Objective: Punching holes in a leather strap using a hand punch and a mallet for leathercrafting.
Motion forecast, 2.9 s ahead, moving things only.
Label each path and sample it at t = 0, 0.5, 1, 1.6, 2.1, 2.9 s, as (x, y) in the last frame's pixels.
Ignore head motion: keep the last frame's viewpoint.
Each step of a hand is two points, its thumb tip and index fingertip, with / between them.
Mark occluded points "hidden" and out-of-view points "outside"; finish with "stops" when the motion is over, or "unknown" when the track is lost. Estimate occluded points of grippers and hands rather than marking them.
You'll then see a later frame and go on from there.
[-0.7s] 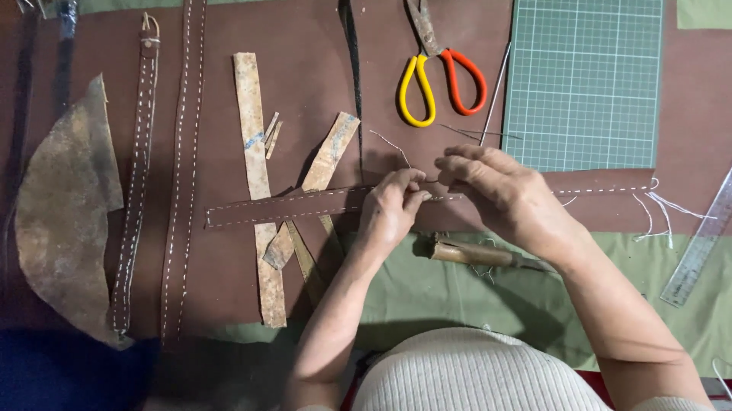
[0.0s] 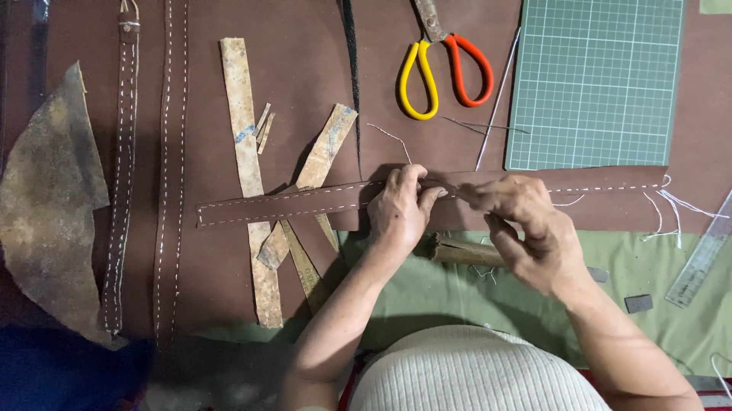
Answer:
wooden-handled awl: (494, 194) (506, 198) (507, 181) (577, 139) (527, 156) (516, 156)
right hand: (487, 216)/(478, 207) (502, 196)/(511, 191) (517, 182)/(530, 173) (544, 126)/(531, 146) (496, 147)/(495, 151) (483, 151)/(488, 154)

